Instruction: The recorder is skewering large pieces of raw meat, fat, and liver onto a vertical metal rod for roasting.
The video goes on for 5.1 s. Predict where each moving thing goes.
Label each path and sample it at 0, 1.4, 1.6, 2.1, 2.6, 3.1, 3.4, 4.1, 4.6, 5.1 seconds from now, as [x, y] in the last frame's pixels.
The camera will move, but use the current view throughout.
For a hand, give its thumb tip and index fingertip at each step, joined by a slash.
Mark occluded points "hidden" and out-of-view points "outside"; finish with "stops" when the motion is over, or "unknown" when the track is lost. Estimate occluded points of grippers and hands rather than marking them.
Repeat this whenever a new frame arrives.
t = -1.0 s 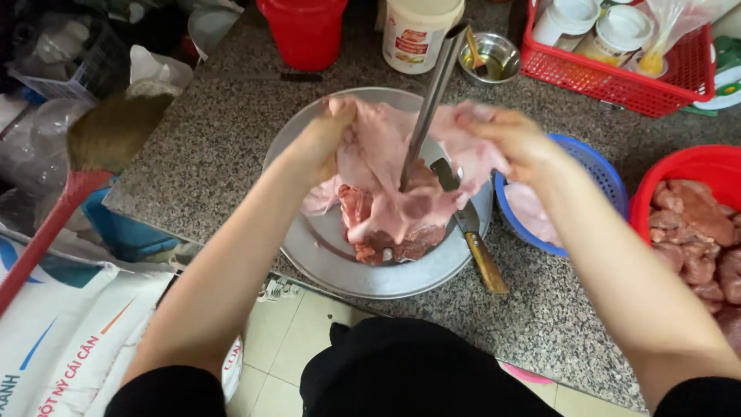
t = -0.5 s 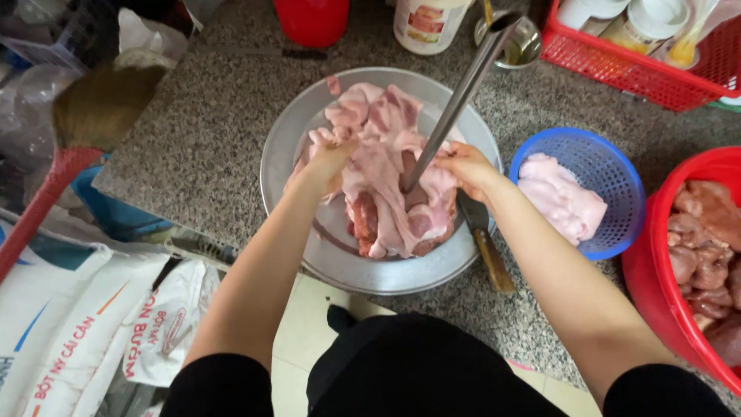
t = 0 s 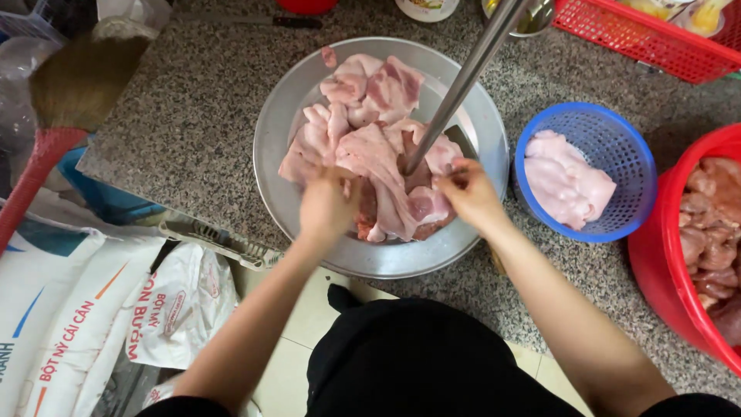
large sheet of pale pink pork fat: [391, 180] [398, 184] [399, 184] [384, 182] [363, 177] [388, 187] [370, 168] [363, 165] [370, 173] [385, 171]
left hand: [361, 186]/[348, 179] [376, 199]/[355, 176] [385, 200]/[385, 194] [365, 207]/[370, 193] [328, 193]/[326, 180] [370, 156]/[357, 152] [379, 167]/[378, 163] [381, 173]/[385, 157] [403, 176]/[413, 165] [336, 166]/[322, 160]
right hand: [436, 174]/[454, 163] [452, 197]/[453, 190] [430, 200]/[429, 189] [407, 214]/[406, 199] [386, 194]/[390, 180] [423, 166]/[424, 160] [413, 168]/[392, 147] [415, 165]/[410, 160] [384, 148]/[381, 133] [418, 118]/[418, 127]

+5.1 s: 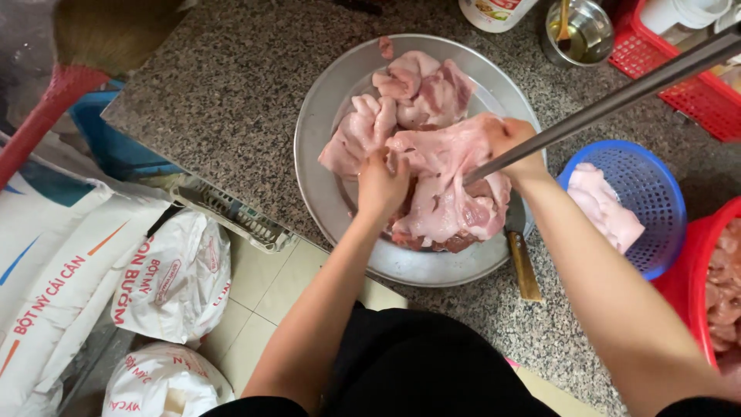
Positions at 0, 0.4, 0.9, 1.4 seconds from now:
large sheet of pale pink pork fat: [449, 174] [450, 179] [458, 166] [469, 168]
left hand: [408, 160]/[390, 151] [397, 147]/[393, 136] [466, 191]/[468, 174] [465, 190]/[462, 182]
right hand: [490, 127]/[485, 135] [516, 162]/[528, 158] [494, 186]/[496, 172] [499, 208]/[493, 198]

